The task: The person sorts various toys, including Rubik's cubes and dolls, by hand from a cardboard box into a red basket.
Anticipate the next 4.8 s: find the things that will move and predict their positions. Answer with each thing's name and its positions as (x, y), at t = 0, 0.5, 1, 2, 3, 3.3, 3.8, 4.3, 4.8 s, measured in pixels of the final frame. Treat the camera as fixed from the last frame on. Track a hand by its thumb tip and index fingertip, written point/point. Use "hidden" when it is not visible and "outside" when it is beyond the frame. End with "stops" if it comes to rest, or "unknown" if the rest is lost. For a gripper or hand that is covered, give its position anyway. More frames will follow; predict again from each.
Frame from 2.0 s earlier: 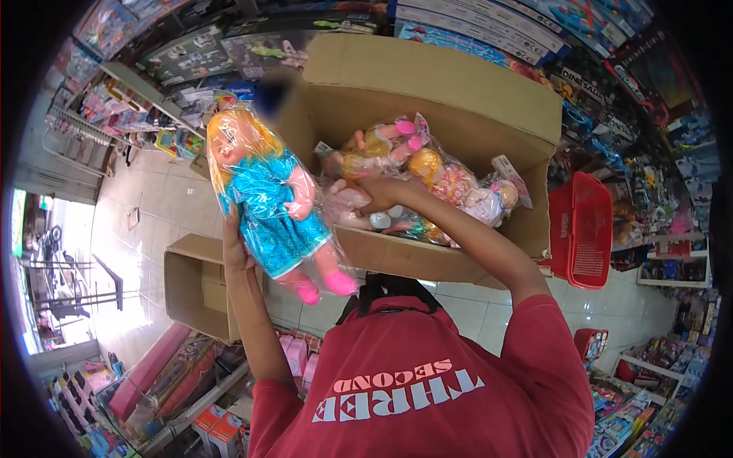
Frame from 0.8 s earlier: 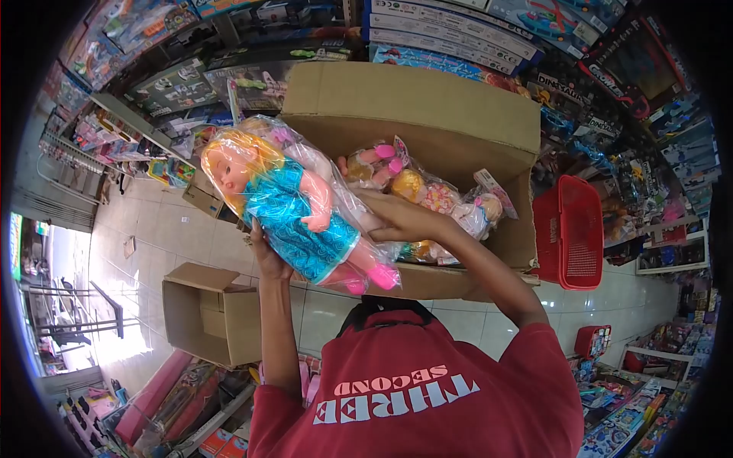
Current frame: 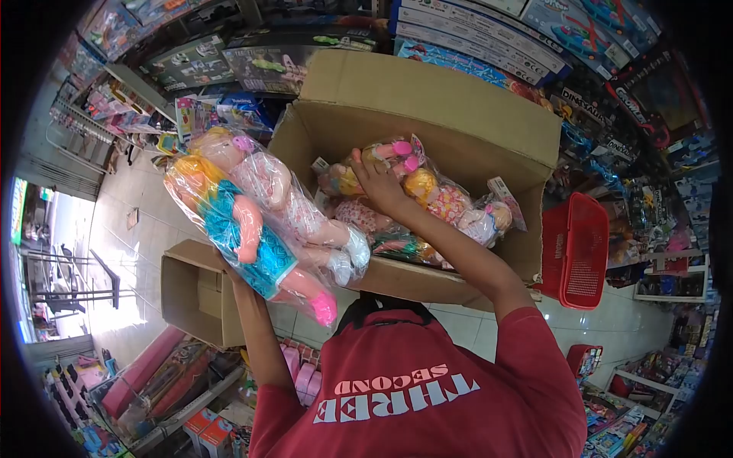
bagged doll in blue dress: (243, 235) (250, 240) (335, 222) hidden hidden hidden (564, 241) (587, 246) (574, 244)
bagged doll in pale pink dress: (286, 206) (301, 209) (395, 203) hidden hidden hidden (564, 240) (595, 245) (600, 267)
bagged baby doll in blue top and yellow shorts: (349, 179) (360, 175) (469, 222) (607, 327) (560, 250) (561, 247) (562, 249) (559, 254) (555, 260)
left hand: (205, 238)/(229, 210) (210, 240)/(236, 212) (289, 204)/(327, 185) unknown
right hand: (361, 198)/(355, 162) (384, 188)/(388, 171) (473, 274)/(482, 220) (598, 341)/(604, 313) (552, 273)/(556, 258) (557, 261)/(561, 248) (553, 273)/(552, 257) (616, 257)/(607, 231) (608, 272)/(607, 254)

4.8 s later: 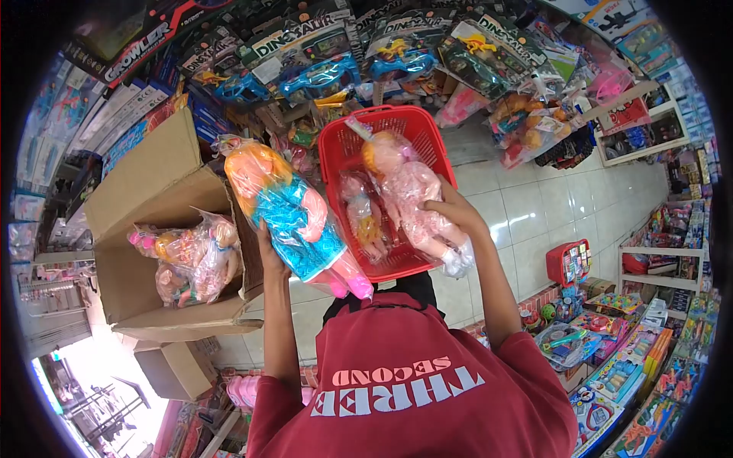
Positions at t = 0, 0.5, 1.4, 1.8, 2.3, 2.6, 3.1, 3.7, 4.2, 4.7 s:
bagged doll in blue dress: (293, 218) (308, 214) (331, 202) (379, 190) (417, 181) (410, 190) (407, 189) (413, 187) stops
bagged doll in pale pink dress: (417, 199) (397, 205) (387, 199) (368, 240) (392, 201) (385, 200) stops
left hand: (258, 218)/(280, 204) (274, 215)/(293, 202) (300, 199)/(316, 190) (358, 194)/(367, 191) (390, 215)/(390, 194) (384, 227)/(385, 207) (386, 228)/(384, 208) (338, 312)/(344, 311) (325, 340)/(327, 339) (261, 347)/(263, 343)
right hand: (422, 206)/(425, 172) (393, 204)/(412, 177) (388, 209)/(410, 196) (402, 200)/(397, 167) (415, 184)/(433, 173) (400, 200)/(412, 171) (399, 205)/(412, 174) (402, 310)/(397, 309) (393, 329)/(396, 328) (306, 340)/(310, 333)

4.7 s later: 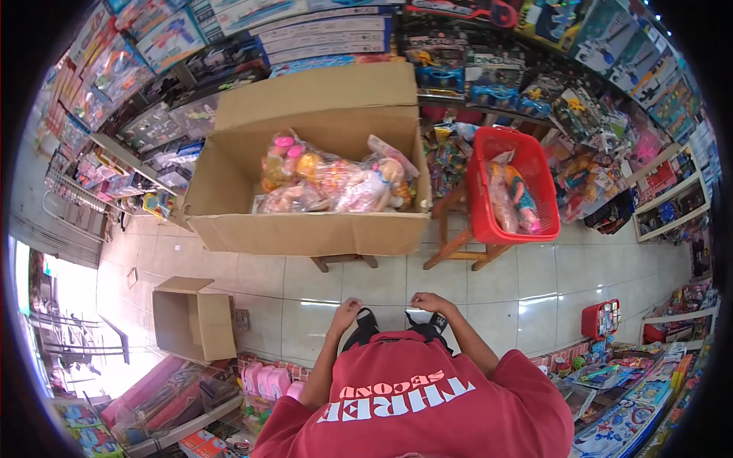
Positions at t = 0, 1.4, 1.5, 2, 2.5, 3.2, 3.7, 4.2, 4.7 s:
bagged blonde doll in red floral dress: (330, 177) (329, 159) (322, 150) (242, 162) (222, 182) (246, 166) (243, 173) (202, 214) (201, 220)
bagged doll in gold dress: (281, 164) (281, 164) (281, 164) (281, 164) (285, 162) (260, 117) (241, 126) (213, 165) (209, 175)
bagged baby doll in white top and red floral shorts: hidden hidden hidden hidden (291, 155) (291, 155) (291, 155) (291, 155) (303, 177)
left hand: (359, 303)/(359, 302) (303, 180)/(295, 168) (303, 171)/(294, 156) (221, 157)/(218, 156) (191, 184)/(193, 181) (212, 159)/(225, 151) (206, 167)/(220, 156) (177, 201)/(187, 187) (176, 209)/(186, 195)
right hand: (410, 305)/(412, 302) (339, 143)/(333, 130) (334, 128)/(328, 116) (255, 107)/(247, 126) (290, 166)/(283, 151) (291, 120)/(292, 105) (262, 138)/(258, 121) (277, 150)/(276, 156) (320, 194)/(313, 188)

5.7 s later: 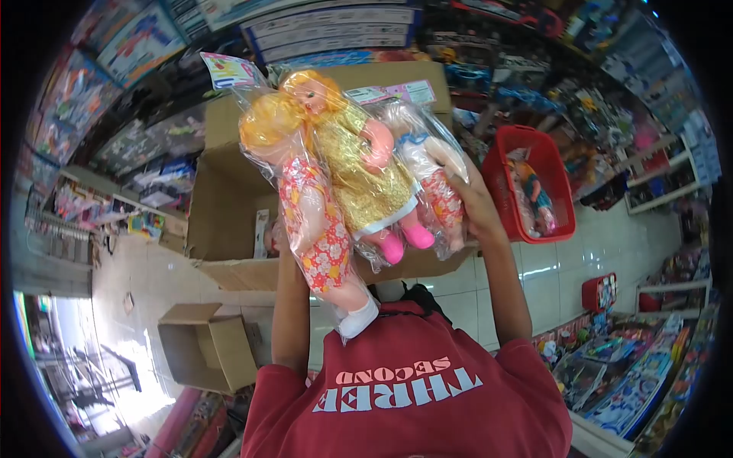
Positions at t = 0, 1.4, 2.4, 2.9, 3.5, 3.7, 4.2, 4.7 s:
bagged blonde doll in red floral dress: (309, 218) (503, 187) (512, 177) (524, 175) (514, 173) (515, 173) (519, 176) (543, 180)
bagged doll in gold dress: (359, 164) (569, 168) (572, 152) (595, 162) (580, 181) (565, 186) (585, 178) (618, 174)
bagged baby doll in white top and red floral shorts: (429, 177) (557, 197) (546, 200) (542, 188) stops
left hand: (285, 187)/(308, 174) (504, 165)/(509, 164) (510, 150)/(515, 151) (517, 150)/(523, 153) (508, 153)/(512, 152) (509, 154)/(512, 153) (509, 150)/(508, 152) (532, 155)/(514, 153)
right hand: (447, 170)/(442, 148) (583, 197)/(590, 185) (569, 160)/(558, 152) (570, 164)/(566, 150) (547, 182)/(544, 166) (535, 185)/(532, 172) (544, 178)/(542, 167) (559, 180)/(546, 161)

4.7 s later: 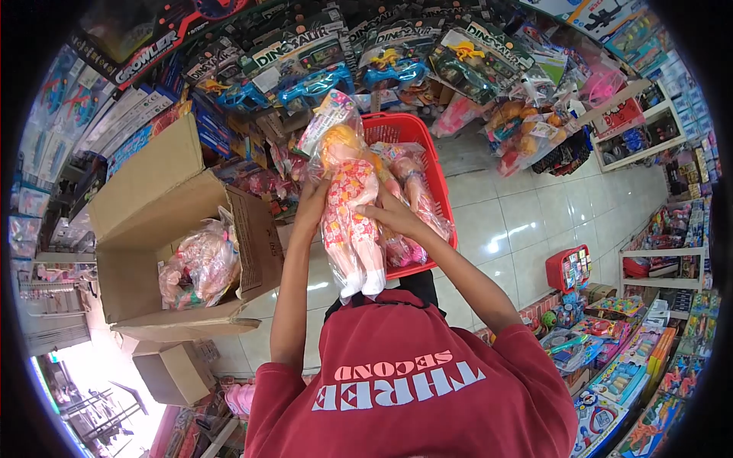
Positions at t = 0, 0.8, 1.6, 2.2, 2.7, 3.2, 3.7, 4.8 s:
bagged blonde doll in red floral dress: (350, 206) (375, 201) (361, 203) stops
bagged doll in gold dress: (397, 223) (397, 223) (397, 223) (398, 201) (396, 191) (395, 204) (393, 192) (393, 192)
left hand: (330, 174)/(325, 170) (379, 186)/(355, 157) (366, 188)/(341, 166) (375, 195)/(361, 166) (375, 191)/(357, 173) (374, 218)/(364, 194) (336, 319)/(339, 312) (183, 354)/(185, 347)
right hand: (358, 210)/(360, 173) (381, 209)/(396, 169) (372, 209)/(374, 178) (387, 187)/(393, 169) (391, 200)/(403, 177) (380, 213)/(390, 180) (377, 317)/(374, 309) (217, 376)/(220, 370)

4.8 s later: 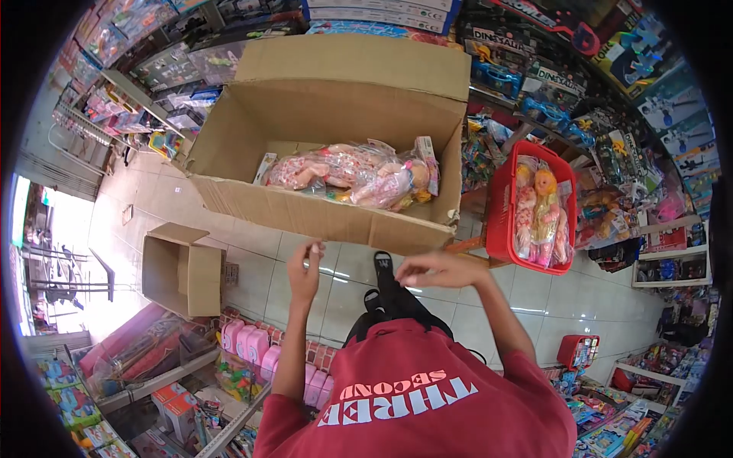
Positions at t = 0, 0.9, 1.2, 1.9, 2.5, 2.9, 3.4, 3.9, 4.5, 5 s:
bagged baby doll in white top and pink floral shorts: (387, 185) (341, 169) (310, 148) (272, 137) (260, 132) (256, 133) (209, 151) (216, 150) (295, 143) (413, 163)
bagged baby doll in red top and dotted romper: (321, 168) (321, 168) (321, 168) (351, 162) (316, 88) (287, 107) (244, 132) (252, 133) (340, 136) (470, 181)
bagged baby doll in red top with pink pacifier: hidden hidden hidden (305, 128) (305, 128) (313, 159) (318, 182) (330, 152) (398, 125) (517, 173)
left hand: (315, 247)/(319, 242) (354, 150)/(350, 130) (305, 136)/(302, 128) (250, 131)/(259, 127) (235, 125)/(248, 117) (229, 131)/(244, 120) (187, 156)/(199, 144) (192, 156)/(207, 143) (262, 129)/(287, 121) (402, 153)/(421, 152)
right hand: (411, 282)/(402, 279) (359, 131)/(349, 127) (340, 104)/(337, 97) (350, 166)/(336, 145) (325, 94)/(332, 76) (277, 89)/(272, 88) (294, 180)/(299, 152) (319, 147)/(324, 140) (431, 150)/(407, 139) (540, 208)/(514, 174)

